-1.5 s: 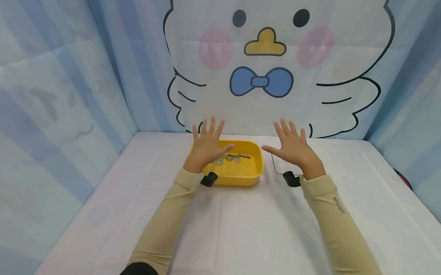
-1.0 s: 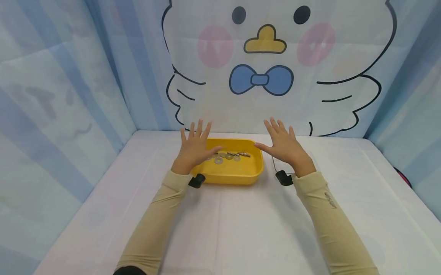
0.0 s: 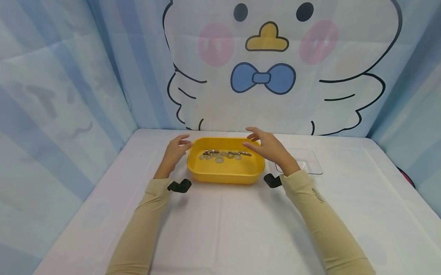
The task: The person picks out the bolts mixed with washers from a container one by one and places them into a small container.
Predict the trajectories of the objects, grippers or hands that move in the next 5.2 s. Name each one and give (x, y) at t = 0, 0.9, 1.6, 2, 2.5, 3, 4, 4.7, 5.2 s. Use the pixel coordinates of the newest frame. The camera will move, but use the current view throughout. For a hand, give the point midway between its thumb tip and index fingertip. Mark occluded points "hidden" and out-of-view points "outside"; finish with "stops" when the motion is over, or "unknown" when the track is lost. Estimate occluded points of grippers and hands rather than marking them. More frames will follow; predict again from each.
short silver bolt: (248, 154) (248, 154) (248, 154) (248, 154) (248, 154) (246, 156) hidden (251, 169) hidden
left hand: (192, 139) (192, 150) stops
right hand: (244, 137) (243, 141) (244, 141) (244, 142) (243, 146) (242, 152) (239, 153) (240, 151) (237, 150)

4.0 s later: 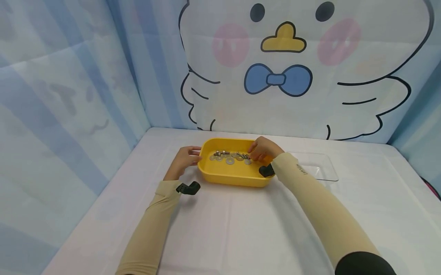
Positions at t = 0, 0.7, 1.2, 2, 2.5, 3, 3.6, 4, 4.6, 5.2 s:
right hand: (251, 155) (252, 154) (248, 152) (249, 156) (244, 157) (241, 161) (241, 164) (241, 163) (240, 159) (238, 154)

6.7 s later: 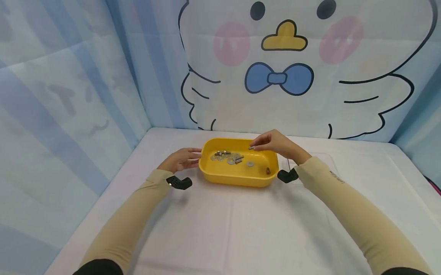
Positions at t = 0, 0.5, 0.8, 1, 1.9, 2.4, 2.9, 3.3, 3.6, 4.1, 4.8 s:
short silver bolt: (252, 147) (270, 149) (281, 149) (290, 148) (314, 154) (313, 159) (312, 160) (312, 180) stops
right hand: (253, 147) (270, 148) (282, 148) (292, 147) (318, 153) (317, 154) (317, 156) (316, 155) (314, 152) (308, 150) (288, 140)

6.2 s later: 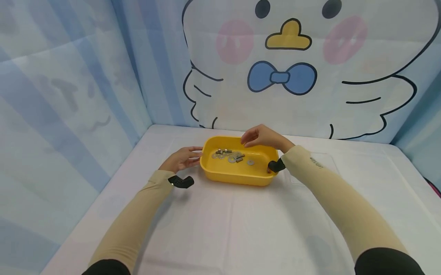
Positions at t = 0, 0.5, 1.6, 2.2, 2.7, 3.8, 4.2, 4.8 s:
short silver bolt: (239, 160) (239, 160) (238, 160) (238, 160) (239, 161) (233, 156) (232, 150) (235, 144)
right hand: (244, 144) (239, 152) (241, 159) (241, 161) (240, 161) (237, 156) (234, 152) (237, 146)

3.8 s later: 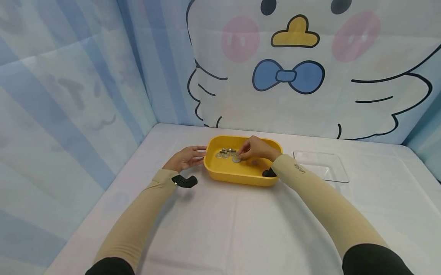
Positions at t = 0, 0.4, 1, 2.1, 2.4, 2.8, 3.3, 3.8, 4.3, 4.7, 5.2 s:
short silver bolt: (238, 156) (236, 150) (239, 144) (246, 134) (254, 134) (268, 134) (284, 136) (300, 141) (310, 145) (318, 149) (321, 153)
right hand: (241, 157) (239, 152) (242, 146) (247, 138) (255, 137) (268, 137) (283, 138) (298, 143) (310, 146) (319, 148) (323, 152)

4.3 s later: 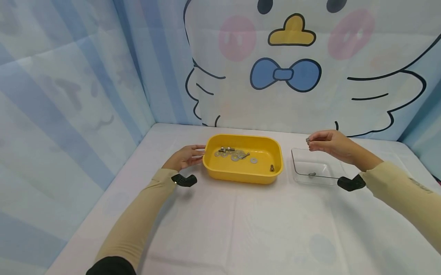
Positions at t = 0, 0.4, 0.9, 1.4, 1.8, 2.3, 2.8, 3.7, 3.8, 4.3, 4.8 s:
short silver bolt: (307, 141) (314, 145) (317, 148) (321, 147) (322, 151) (307, 170) stops
right hand: (308, 144) (316, 146) (320, 150) (322, 152) (324, 149) (324, 146) (320, 146) (289, 142) (285, 142) (264, 146) (259, 155)

